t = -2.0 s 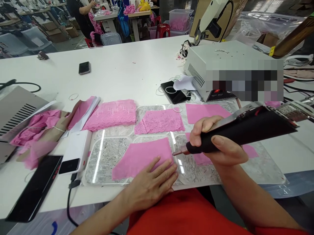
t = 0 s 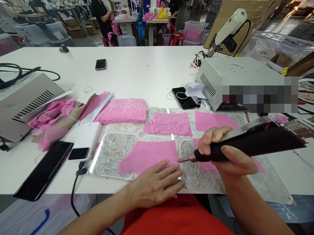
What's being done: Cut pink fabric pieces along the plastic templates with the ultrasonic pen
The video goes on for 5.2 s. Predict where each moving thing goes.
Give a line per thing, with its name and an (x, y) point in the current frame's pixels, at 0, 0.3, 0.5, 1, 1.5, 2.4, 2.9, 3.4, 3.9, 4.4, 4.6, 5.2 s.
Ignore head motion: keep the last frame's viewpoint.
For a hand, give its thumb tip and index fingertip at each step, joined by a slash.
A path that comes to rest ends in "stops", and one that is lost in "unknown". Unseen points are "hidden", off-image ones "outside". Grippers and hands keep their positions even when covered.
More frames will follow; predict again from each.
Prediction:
black ultrasonic pen: (249, 144) (248, 140) (239, 134) (209, 131) (201, 130) (180, 132) (158, 135) (155, 138) (148, 145) (133, 157) (130, 159) (182, 143)
left hand: (177, 196)/(183, 185) (160, 181)/(167, 174) (140, 167)/(147, 160) (133, 165)/(139, 156) (132, 167)/(138, 159) (124, 176)/(130, 165) (120, 181)/(126, 170) (119, 184)/(124, 173) (116, 189)/(121, 177) (115, 191)/(119, 179) (116, 191)/(119, 179) (112, 187)/(119, 179)
right hand: (225, 149)/(218, 142) (224, 138)/(219, 131) (213, 131)/(210, 127) (187, 128)/(186, 125) (182, 128)/(182, 125) (165, 130)/(165, 126) (143, 135)/(145, 131) (142, 138)/(144, 134) (135, 143)/(137, 141) (122, 155)/(125, 150) (120, 158)/(121, 151) (165, 141)/(161, 131)

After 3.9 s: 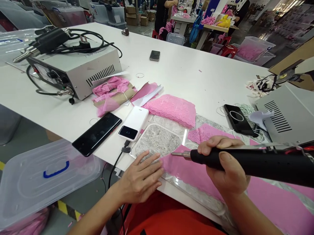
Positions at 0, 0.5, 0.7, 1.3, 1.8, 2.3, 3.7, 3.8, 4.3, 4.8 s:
black ultrasonic pen: (250, 162) (236, 169) (233, 169) outside hidden outside outside outside outside outside
left hand: (158, 180)/(166, 171) (157, 181)/(165, 173) (157, 181)/(165, 172) (155, 176)/(167, 173) (265, 205)/(272, 207) (264, 206)/(268, 197) (272, 227)/(279, 221) (272, 228)/(279, 220) (276, 229)/(281, 220) outside/(278, 229)
right hand: (219, 150)/(220, 148) (212, 159)/(210, 153) (207, 160)/(206, 152) (299, 172)/(292, 157) outside outside outside outside outside outside

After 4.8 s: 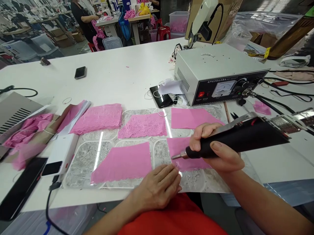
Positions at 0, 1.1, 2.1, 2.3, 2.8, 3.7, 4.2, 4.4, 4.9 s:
black ultrasonic pen: (235, 138) (259, 128) (279, 127) (279, 126) (301, 131) (301, 129) outside outside outside
left hand: (181, 187)/(182, 179) (172, 160)/(173, 147) (170, 158)/(173, 147) stops
right hand: (214, 143)/(206, 137) (231, 124)/(228, 121) (250, 120)/(250, 119) (248, 119)/(248, 120) (272, 121)/(270, 121) (264, 118)/(266, 120) (293, 128)/(293, 127) (294, 130)/(294, 129) (300, 131)/(299, 131)

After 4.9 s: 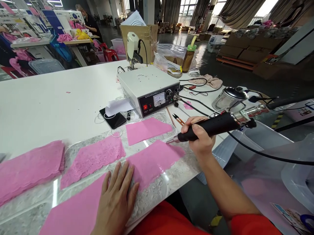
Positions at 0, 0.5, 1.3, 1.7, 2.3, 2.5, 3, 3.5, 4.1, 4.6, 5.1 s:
black ultrasonic pen: (211, 127) (219, 130) (237, 135) (237, 135) (238, 136) (243, 132) (224, 138) (206, 143) stops
pink layered fabric panel: (74, 212) (74, 212) (74, 212) (74, 212) (74, 212) (74, 212) (74, 212) (74, 212) (74, 212) outside outside
pink layered fabric panel: (154, 161) (154, 161) (154, 161) (154, 161) (154, 161) (154, 161) (150, 156) (114, 186) (88, 205) (78, 232) (79, 231)
left hand: (133, 182)/(134, 167) (134, 182)/(134, 166) (133, 182)/(135, 165) (133, 183)/(135, 165) (132, 184)/(136, 168) (137, 186)/(147, 173) (184, 155)/(183, 155) (87, 196)/(95, 189) outside/(46, 234) outside outside
right hand: (194, 126)/(194, 125) (202, 128)/(202, 127) (220, 131)/(219, 130) (219, 131)/(217, 130) (226, 131)/(224, 129) (235, 127)/(235, 125) unknown

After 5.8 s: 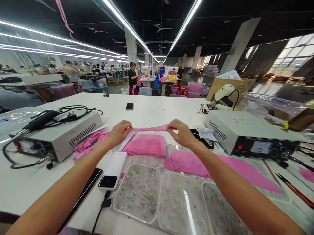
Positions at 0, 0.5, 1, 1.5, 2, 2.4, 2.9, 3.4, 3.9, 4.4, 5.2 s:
pink lace piece: (186, 162) (186, 162) (187, 160) (184, 160) (170, 195) (173, 195) stops
pink lace piece: hidden hidden hidden hidden (190, 164) (190, 164) (191, 162) (190, 162) (186, 162) (234, 161) (274, 208)
left hand: (132, 129)/(132, 132) (164, 161)/(170, 160) (181, 157)/(177, 157) (170, 158)/(170, 160) (139, 192)/(144, 198) (166, 168)/(166, 170) (168, 166)/(166, 170) (166, 163)/(167, 169) (186, 167)/(179, 167) (205, 166)/(198, 164) (230, 205)/(226, 207)
right hand: (168, 131)/(167, 133) (194, 160)/(190, 161) (198, 166)/(194, 164) (202, 166)/(195, 165) (196, 212)/(187, 213) (178, 170)/(176, 170) (178, 170)/(178, 173) (176, 167)/(177, 169) (185, 155)/(184, 155) (249, 153)/(248, 156) outside

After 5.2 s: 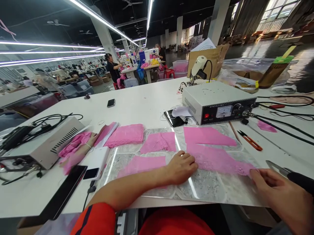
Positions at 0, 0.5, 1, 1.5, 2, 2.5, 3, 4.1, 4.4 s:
pink lace piece: (216, 160) (220, 166) (220, 168) (220, 168) (220, 168) (220, 168) (220, 168) hidden hidden
plain pink fabric piece: (209, 136) (209, 136) (203, 132) (202, 133) (201, 131) (219, 159) (221, 160) (210, 158) (210, 157)
left hand: (193, 167)/(191, 169) (191, 159)/(191, 161) unknown
right hand: (248, 172)/(252, 175) (252, 168)/(252, 169) (218, 138)/(215, 139) (218, 137)/(214, 140) (211, 136)/(208, 137) (246, 172)/(238, 169) (251, 164)/(248, 163) (262, 172)/(255, 169) (265, 173)/(255, 168)

